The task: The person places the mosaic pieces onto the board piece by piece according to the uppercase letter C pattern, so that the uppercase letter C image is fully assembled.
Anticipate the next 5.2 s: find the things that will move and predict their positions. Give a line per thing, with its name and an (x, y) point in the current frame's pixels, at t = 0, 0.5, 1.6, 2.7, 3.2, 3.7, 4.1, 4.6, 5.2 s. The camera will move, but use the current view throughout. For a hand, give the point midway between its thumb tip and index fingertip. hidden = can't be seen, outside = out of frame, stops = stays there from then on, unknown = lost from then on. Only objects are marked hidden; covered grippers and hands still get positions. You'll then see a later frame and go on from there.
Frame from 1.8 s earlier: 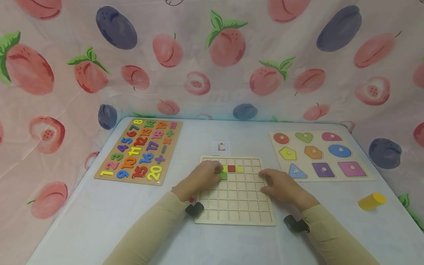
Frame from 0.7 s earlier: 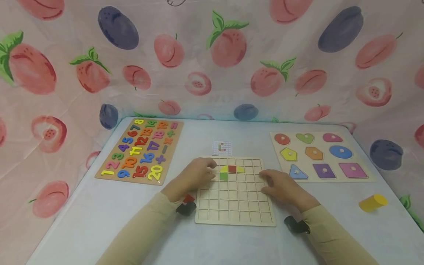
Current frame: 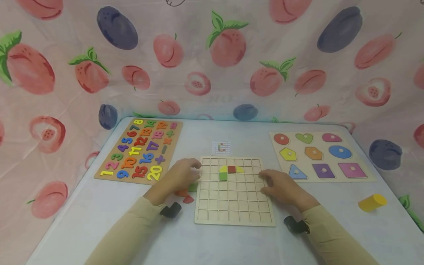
green square tile: (193, 188) (193, 188) (193, 183) (199, 181) (211, 183) (218, 184) (220, 185) stops
left hand: (202, 171) (197, 179) (194, 180) (200, 180) (212, 181) (219, 182) (221, 182) stops

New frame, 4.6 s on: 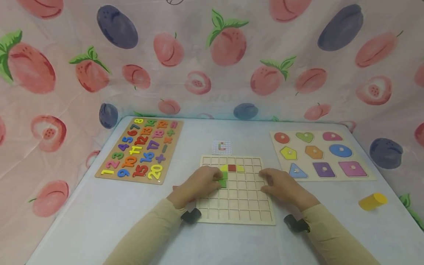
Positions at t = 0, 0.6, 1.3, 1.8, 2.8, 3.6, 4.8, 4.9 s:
left hand: (222, 181) (224, 181) (224, 181) (215, 173) (187, 176) (178, 184) (181, 188) (181, 188)

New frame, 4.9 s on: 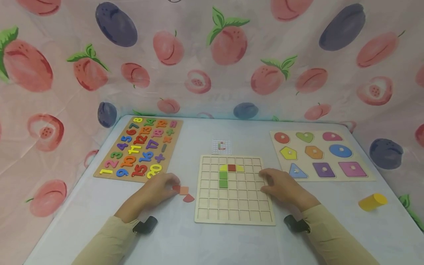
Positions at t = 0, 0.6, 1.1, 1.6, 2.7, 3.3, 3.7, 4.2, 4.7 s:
dark red quarter-circle tile: (176, 188) (179, 187) (193, 187) (208, 188) (221, 192) (222, 193) stops
left hand: (181, 188) (184, 186) (197, 187) (212, 188) (225, 191) stops

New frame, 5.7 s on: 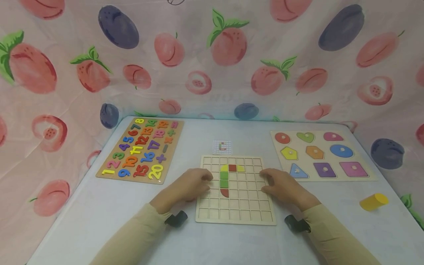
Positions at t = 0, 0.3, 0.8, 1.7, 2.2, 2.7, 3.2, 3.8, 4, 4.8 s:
orange square tile: hidden hidden hidden (185, 190) (188, 186) (199, 185) (215, 185) (224, 188) (227, 190) (232, 192)
left hand: (212, 184) (201, 183) (190, 185) (188, 189) (191, 185) (202, 185) (216, 184) (225, 188) (228, 190) (233, 191)

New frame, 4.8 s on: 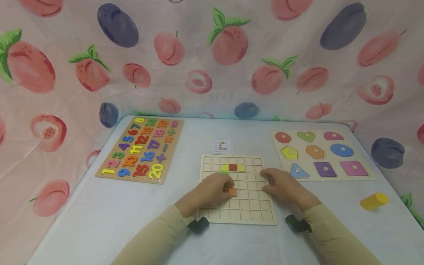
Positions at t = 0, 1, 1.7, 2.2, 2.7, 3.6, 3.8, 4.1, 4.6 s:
left hand: (234, 190) (235, 191) (234, 189) (227, 187) (213, 184) (197, 186) (196, 189) (193, 192) (193, 195)

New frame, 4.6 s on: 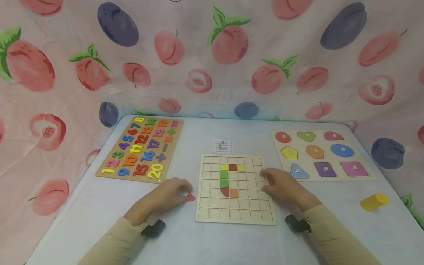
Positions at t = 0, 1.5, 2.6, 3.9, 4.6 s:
red quarter-circle tile: (190, 197) (190, 192) (204, 189) (224, 190) (233, 190)
left hand: (192, 195) (192, 191) (207, 188) (225, 187) (234, 187)

